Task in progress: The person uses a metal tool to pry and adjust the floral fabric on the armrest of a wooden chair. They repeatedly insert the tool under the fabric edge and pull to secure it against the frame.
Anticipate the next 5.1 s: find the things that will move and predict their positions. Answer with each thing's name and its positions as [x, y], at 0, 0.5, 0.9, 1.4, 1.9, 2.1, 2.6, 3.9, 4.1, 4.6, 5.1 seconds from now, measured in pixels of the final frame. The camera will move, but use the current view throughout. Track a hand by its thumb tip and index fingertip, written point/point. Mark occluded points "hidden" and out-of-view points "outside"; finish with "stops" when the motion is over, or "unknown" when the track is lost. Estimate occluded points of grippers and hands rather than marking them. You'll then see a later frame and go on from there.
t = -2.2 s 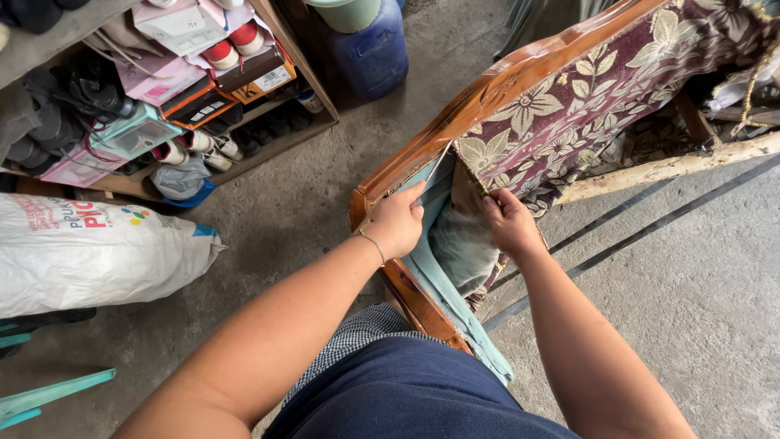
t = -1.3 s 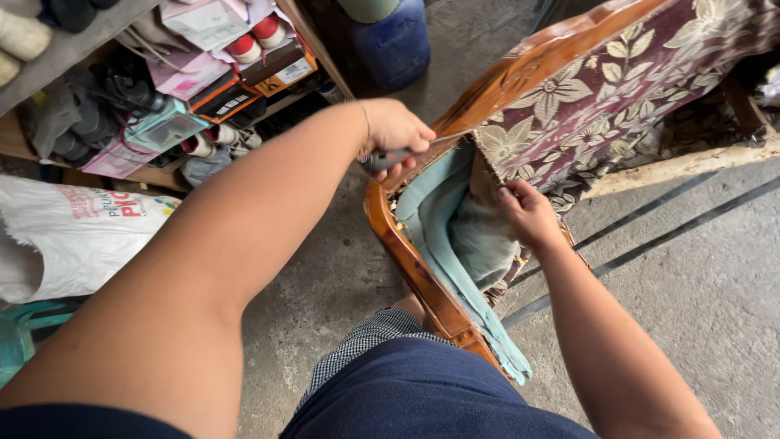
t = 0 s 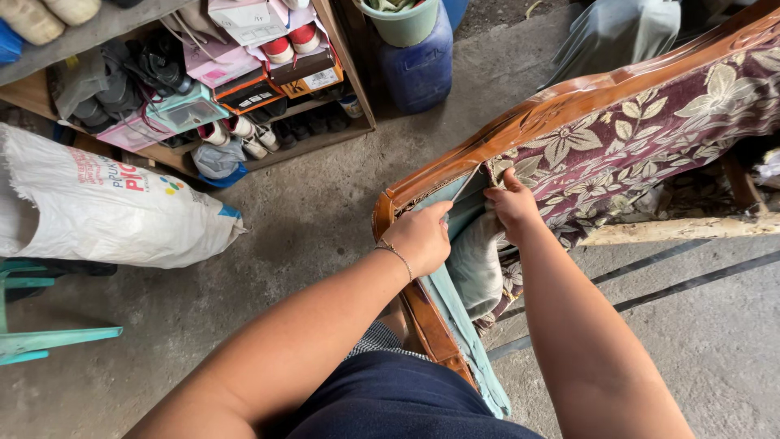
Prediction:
screwdriver with gray handle: [450, 206] [468, 197] [446, 159] [457, 211] [467, 200] [450, 186] [444, 178] [446, 172] [455, 153] [435, 185] [442, 198]
left hand: [445, 222]/[449, 203] [461, 229]/[466, 201] [448, 159]/[461, 163] [452, 232]/[455, 209] [472, 238]/[469, 202] [445, 202]/[461, 181] [433, 189]/[456, 173] [457, 163]/[439, 177] [469, 155]/[455, 163] [420, 202]/[431, 185] [433, 215]/[441, 196]
right hand: [486, 190]/[504, 167] [484, 192]/[508, 168] [478, 172]/[506, 171] [472, 176]/[500, 174] [474, 172]/[464, 188] [473, 167]/[459, 185] [472, 180]/[483, 202] [475, 167]/[480, 193] [487, 170]/[487, 187] [486, 186]/[492, 202] [493, 181]/[496, 200]

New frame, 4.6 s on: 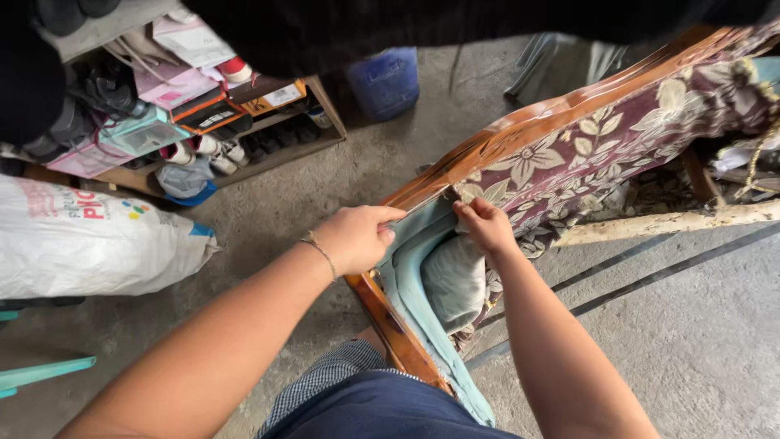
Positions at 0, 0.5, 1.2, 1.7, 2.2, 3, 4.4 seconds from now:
screwdriver with gray handle: [402, 216] [411, 227] [402, 220] [401, 231] [420, 228] [422, 225] [428, 182]
left hand: [388, 235]/[399, 215] [402, 246]/[411, 224] [399, 239]/[398, 220] [392, 247]/[397, 225] [409, 254]/[417, 229] [408, 256]/[417, 227] [408, 191]/[426, 186]
right hand: [457, 205]/[465, 221] [464, 199]/[468, 218] [444, 206]/[462, 211] [446, 204]/[469, 208] [448, 196]/[462, 214] [443, 194]/[459, 213] [452, 176]/[461, 200]

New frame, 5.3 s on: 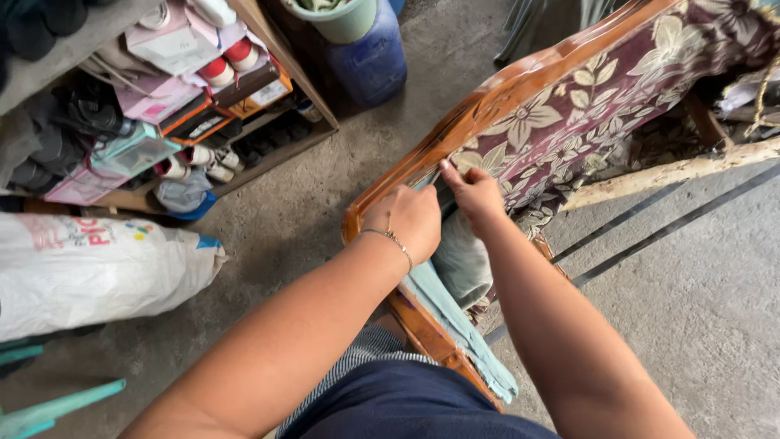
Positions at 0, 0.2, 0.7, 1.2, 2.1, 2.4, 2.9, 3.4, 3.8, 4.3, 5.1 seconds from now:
screwdriver with gray handle: [429, 183] [435, 181] [443, 159] [436, 166] [422, 179] [402, 216] [410, 206] [426, 207] [431, 215] [430, 213] [430, 198]
maroon floral upholstery fabric: [585, 116] [587, 118] [612, 111] [605, 111] [597, 112] [585, 106] [591, 110] [584, 125] [577, 121] [581, 124] [580, 128]
left hand: [424, 215]/[424, 206] [424, 213]/[421, 205] [449, 159]/[436, 161] [445, 139]/[434, 140] [394, 187]/[390, 182] [398, 241]/[385, 229] [402, 233]/[405, 202] [421, 250]/[422, 208] [436, 269]/[430, 213] [430, 271]/[422, 216] [422, 248]/[421, 207]
right hand: [442, 165]/[455, 188] [441, 164]/[454, 189] [456, 162]/[467, 184] [456, 176]/[467, 187] [468, 175]/[474, 177] [463, 169]/[466, 158] [458, 177]/[465, 177] [439, 170]/[445, 174] [438, 171]/[429, 181] [436, 176]/[431, 185] [435, 166]/[428, 179]

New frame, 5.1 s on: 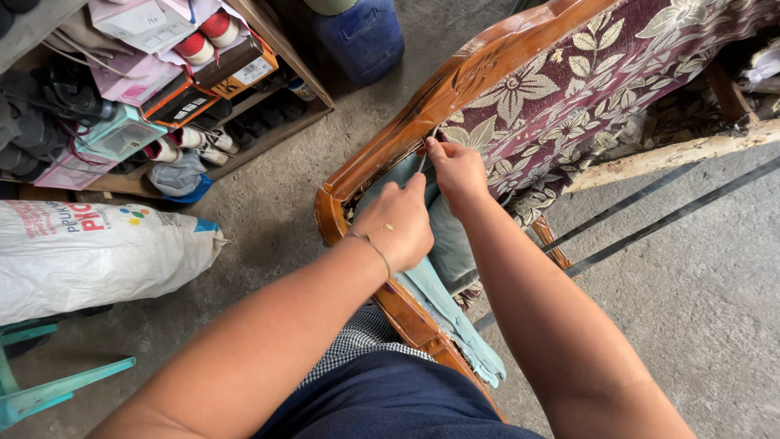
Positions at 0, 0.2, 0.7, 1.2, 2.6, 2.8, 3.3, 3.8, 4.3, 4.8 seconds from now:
screwdriver with gray handle: [420, 171] [400, 164] [411, 153] [431, 157] hidden hidden hidden [411, 164] [428, 170] [430, 170]
left hand: [413, 223]/[413, 181] [395, 181]/[405, 155] [403, 171]/[414, 156] [431, 197]/[425, 173] [429, 147]/[419, 134] [408, 115]/[399, 108] [376, 171]/[374, 167] [396, 212]/[406, 166] [423, 213]/[422, 172] [437, 234]/[421, 181]
right hand: [429, 138]/[423, 153] [428, 131]/[428, 147] [434, 131]/[429, 147] [440, 134]/[432, 149] [434, 143]/[439, 143] [430, 124]/[442, 154] [453, 152]/[469, 155] [431, 167]/[442, 156] [431, 150]/[423, 163] [430, 159]/[423, 167]

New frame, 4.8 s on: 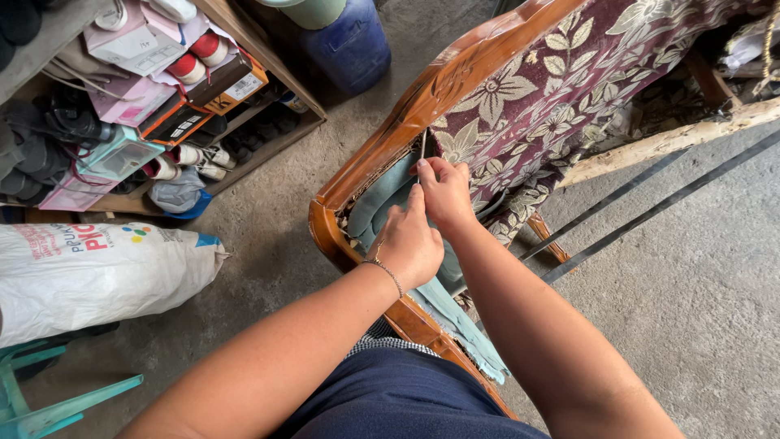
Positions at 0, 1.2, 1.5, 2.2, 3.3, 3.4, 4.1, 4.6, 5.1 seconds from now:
screwdriver with gray handle: [420, 173] [382, 184] [407, 167] [425, 172] [401, 172] [401, 182] [415, 175] [406, 122] [401, 151]
maroon floral upholstery fabric: [558, 88] [570, 101] [563, 107] [561, 90] [568, 91] [562, 93] [564, 94] stops
left hand: [430, 234]/[413, 184] [394, 181]/[408, 153] [385, 213]/[402, 176] [432, 214]/[422, 175] [390, 204]/[400, 196] [390, 217]/[397, 192] [413, 203]/[415, 174] [424, 119]/[415, 124] [388, 168]/[378, 160]
right hand: [421, 163]/[415, 171] [421, 144]/[415, 158] [420, 156]/[430, 178] [428, 153]/[423, 163] [453, 160]/[461, 164] [450, 160]/[458, 163] [447, 159]/[457, 161] [431, 162]/[447, 162] [452, 164]/[459, 165]

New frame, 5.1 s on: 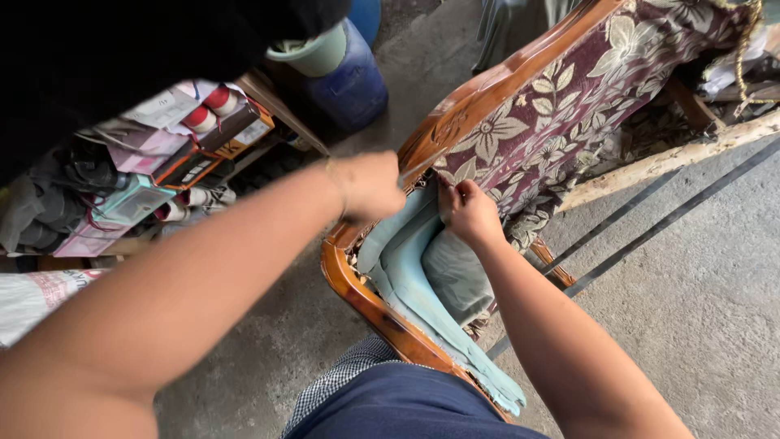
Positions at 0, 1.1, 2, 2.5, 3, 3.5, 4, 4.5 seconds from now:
screwdriver with gray handle: [403, 182] [415, 183] [424, 145] [428, 147] [432, 149] [405, 168] [430, 174] [414, 160]
left hand: [392, 198]/[382, 191] [405, 197]/[402, 212] [437, 142]/[433, 145] [437, 162]/[438, 156] [417, 134]/[413, 130] [385, 193]/[393, 170] [399, 206]/[400, 200] [393, 166]/[392, 164]

